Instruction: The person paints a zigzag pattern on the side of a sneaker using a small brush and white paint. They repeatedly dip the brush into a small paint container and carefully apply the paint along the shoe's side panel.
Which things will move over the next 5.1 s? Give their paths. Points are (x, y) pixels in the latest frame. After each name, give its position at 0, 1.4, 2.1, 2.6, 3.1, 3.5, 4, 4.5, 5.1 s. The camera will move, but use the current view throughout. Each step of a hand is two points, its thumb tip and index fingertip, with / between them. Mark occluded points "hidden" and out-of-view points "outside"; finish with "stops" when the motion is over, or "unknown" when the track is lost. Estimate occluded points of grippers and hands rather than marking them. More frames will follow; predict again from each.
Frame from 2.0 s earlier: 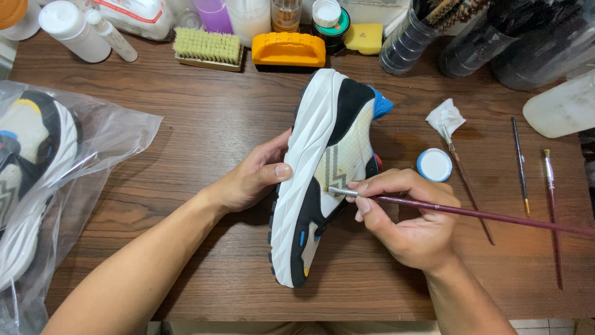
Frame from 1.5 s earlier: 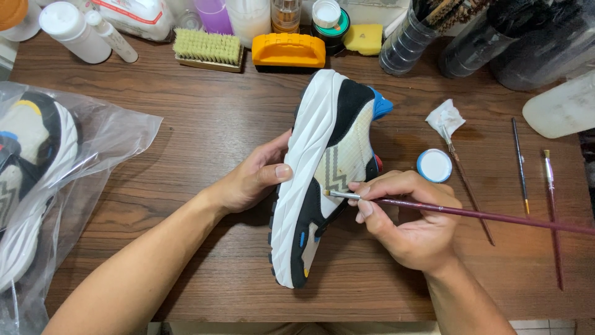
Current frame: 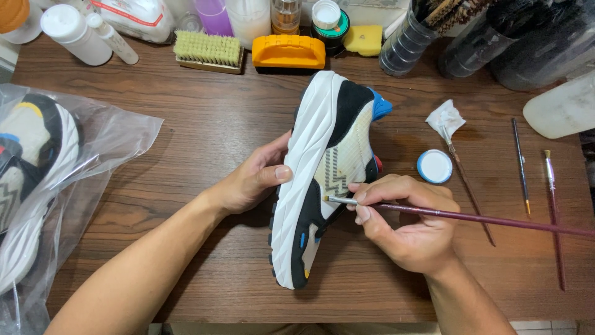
long maroon-handled paintbrush: (458, 216) (459, 216) (561, 202) (540, 203) (528, 199) (526, 198) (528, 199) (535, 207) (547, 197)
left hand: (288, 173)/(321, 136) (289, 173)/(320, 134) (288, 170)/(321, 135) (290, 164)/(313, 127) (294, 163)/(319, 133) (294, 165)/(319, 132) (293, 164)/(318, 131) (295, 168)/(319, 130) (287, 173)/(319, 123)
right hand: (359, 203)/(364, 202) (359, 199)/(362, 198) (516, 182)/(534, 179) (473, 173)/(481, 173) (462, 174)/(467, 171) (461, 175)/(465, 172) (461, 175)/(465, 173) (468, 175)/(475, 172) (482, 178)/(501, 171)

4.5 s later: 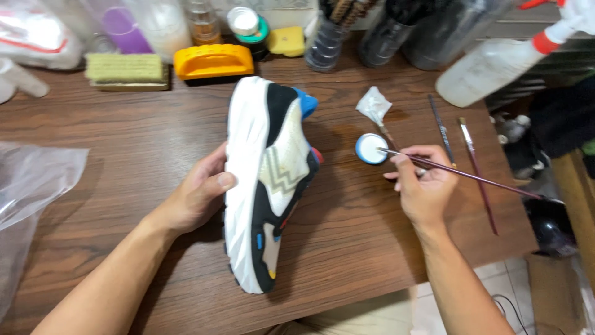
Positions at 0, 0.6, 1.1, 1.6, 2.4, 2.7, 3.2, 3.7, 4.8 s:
black and white sneaker with blue heel: (267, 181) (261, 185) (261, 188) stops
long maroon-handled paintbrush: (456, 171) (447, 163) (376, 192) (370, 202) (368, 210) (362, 228) (353, 235) (357, 231) (362, 234)
left hand: (235, 179)/(256, 137) (221, 186)/(252, 130) (224, 191)/(247, 135) stops
right hand: (400, 154)/(405, 151) (397, 156)/(411, 147) (305, 196)/(314, 193) (294, 200)/(297, 194) (292, 202)/(295, 196) (289, 206)/(294, 203) stops

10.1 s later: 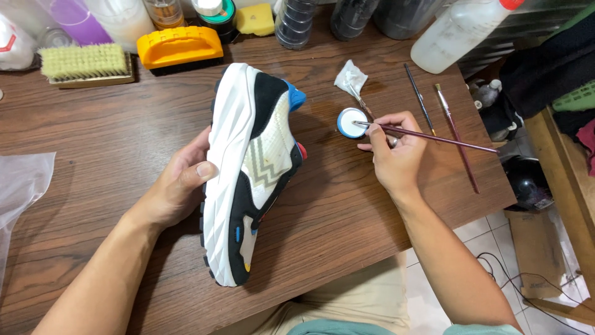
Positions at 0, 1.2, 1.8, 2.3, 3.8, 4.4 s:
long maroon-handled paintbrush: (423, 136) (425, 127) (361, 163) (361, 165) (360, 151) (360, 151)
left hand: (213, 166)/(233, 113) (219, 169)/(226, 118) (218, 175)/(225, 119) stops
right hand: (373, 124)/(378, 121) (379, 113)/(388, 114) (293, 167)/(301, 163) (288, 168)/(296, 168) (292, 157)/(299, 154) (292, 156)/(301, 154)

